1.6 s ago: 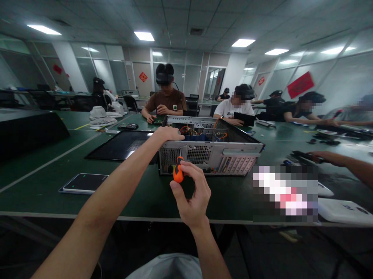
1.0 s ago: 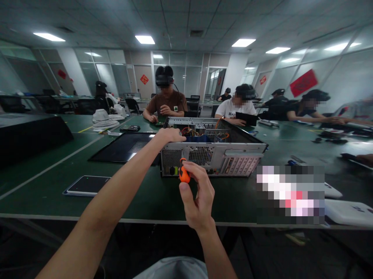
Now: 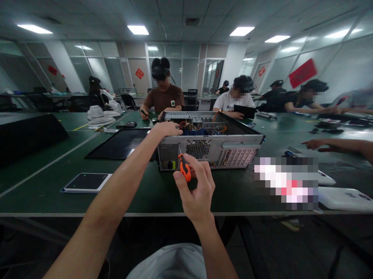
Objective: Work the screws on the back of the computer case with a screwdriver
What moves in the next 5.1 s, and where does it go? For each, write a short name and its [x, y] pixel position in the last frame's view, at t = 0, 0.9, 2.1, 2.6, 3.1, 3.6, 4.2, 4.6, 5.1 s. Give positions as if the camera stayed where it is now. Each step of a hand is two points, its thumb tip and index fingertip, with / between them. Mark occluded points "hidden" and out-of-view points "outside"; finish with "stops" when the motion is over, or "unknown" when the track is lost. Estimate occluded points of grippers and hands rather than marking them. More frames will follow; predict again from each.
orange and black screwdriver: [185, 168] [184, 166] [197, 186] [229, 188] [230, 188] [236, 187] [229, 186] [208, 183] [191, 185]
left hand: [182, 132]/[179, 127] [182, 133]/[179, 126] [178, 116]/[179, 121] [172, 112]/[176, 112] [188, 150]/[200, 139] [204, 183]/[203, 181] [199, 176]/[201, 175] [180, 164]/[180, 161] [163, 166]/[163, 165]
right hand: [178, 171]/[182, 158] [172, 168]/[178, 178] [180, 192]/[181, 187] [213, 173]/[211, 173] [215, 172]/[210, 175] [221, 171]/[215, 174] [213, 177]/[218, 175] [198, 183]/[200, 177] [186, 187]/[187, 188]

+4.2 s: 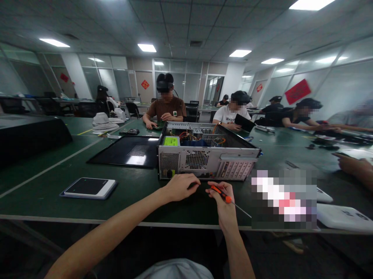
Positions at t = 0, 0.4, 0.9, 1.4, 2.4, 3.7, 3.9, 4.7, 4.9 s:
orange and black screwdriver: [226, 198] [205, 194] [189, 195] [183, 199] [181, 201] [154, 203] stops
left hand: [197, 186]/[199, 186] [180, 173]/[179, 170] [163, 175]/[163, 173] [161, 176]/[161, 175] [161, 185]/[162, 183] [157, 174]/[165, 163] [157, 174]/[163, 161] [148, 145]/[150, 151] [169, 126]/[170, 115]
right hand: [211, 188]/[215, 186] [196, 193]/[198, 187] [184, 197]/[185, 198] [181, 201]/[182, 206] [182, 200]/[183, 194] [142, 225]/[146, 201] [142, 225]/[147, 200] [142, 223]/[151, 200] [141, 224]/[151, 204]

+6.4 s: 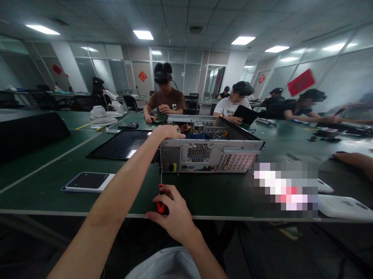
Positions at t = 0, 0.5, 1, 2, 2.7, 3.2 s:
right hand: [147, 216]/[153, 203] [147, 206]/[156, 196] [146, 208]/[157, 196] [145, 210]/[154, 194] [144, 210]/[153, 193] [152, 208]/[158, 192]

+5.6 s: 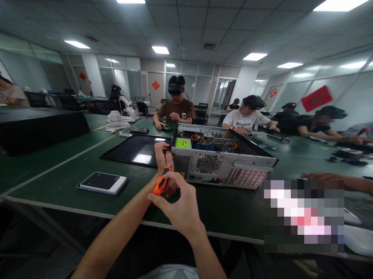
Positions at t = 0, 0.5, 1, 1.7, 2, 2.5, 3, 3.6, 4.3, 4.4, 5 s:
orange and black screwdriver: [163, 180] [163, 180] [172, 176] [173, 177] [173, 179] [170, 176] [174, 172] [168, 175] [165, 178] stops
right hand: [150, 196]/[160, 180] [152, 196]/[160, 179] [161, 188]/[167, 171] [171, 189]/[169, 174] [164, 179]/[162, 180] [157, 183]/[166, 172] [173, 181]/[167, 169] [161, 185]/[160, 173] [155, 189]/[158, 176] [159, 189]/[160, 172] [156, 188]/[160, 176]

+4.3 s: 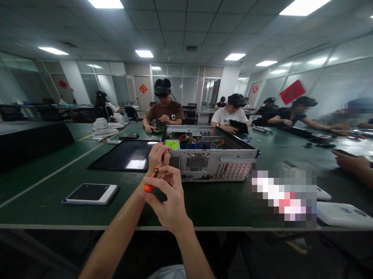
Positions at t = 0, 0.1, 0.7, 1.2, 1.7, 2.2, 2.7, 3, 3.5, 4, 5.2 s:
orange and black screwdriver: [152, 180] [153, 179] [153, 180] [162, 182] [192, 174] [190, 174] [199, 177] [221, 185] [217, 189] [216, 190] [214, 190]
left hand: [165, 150]/[170, 150] [166, 149]/[169, 147] [168, 147]/[168, 149] [168, 147]/[168, 149] [171, 145]/[167, 151] [172, 147]/[164, 156] [168, 151]/[164, 157] [188, 174]/[179, 177] [206, 194]/[198, 194] [200, 185]/[196, 190] [202, 194]/[203, 192]
right hand: [143, 192]/[145, 179] [146, 191]/[146, 174] [144, 191]/[147, 179] [155, 187]/[151, 184] [199, 191]/[189, 183] [200, 191]/[190, 184] [214, 191]/[203, 186] [236, 191]/[229, 185] [220, 193]/[219, 186] [215, 190]/[220, 184] [212, 191]/[215, 186]

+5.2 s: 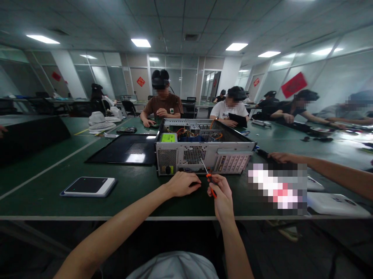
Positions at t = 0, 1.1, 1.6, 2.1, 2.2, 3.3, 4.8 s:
orange and black screwdriver: [210, 182] [199, 187] [180, 202] [174, 200] [174, 200] [177, 198] [177, 198]
left hand: [199, 186]/[200, 184] [178, 185]/[179, 176] [173, 181]/[173, 178] [174, 180]/[173, 179] [174, 180]/[173, 179] [180, 176]/[195, 168] [179, 176]/[195, 167]
right hand: [209, 182]/[212, 178] [202, 188]/[197, 183] [175, 207]/[173, 194] [165, 216]/[170, 195] [165, 215]/[170, 195] [173, 212]/[173, 200] [171, 213]/[169, 200]

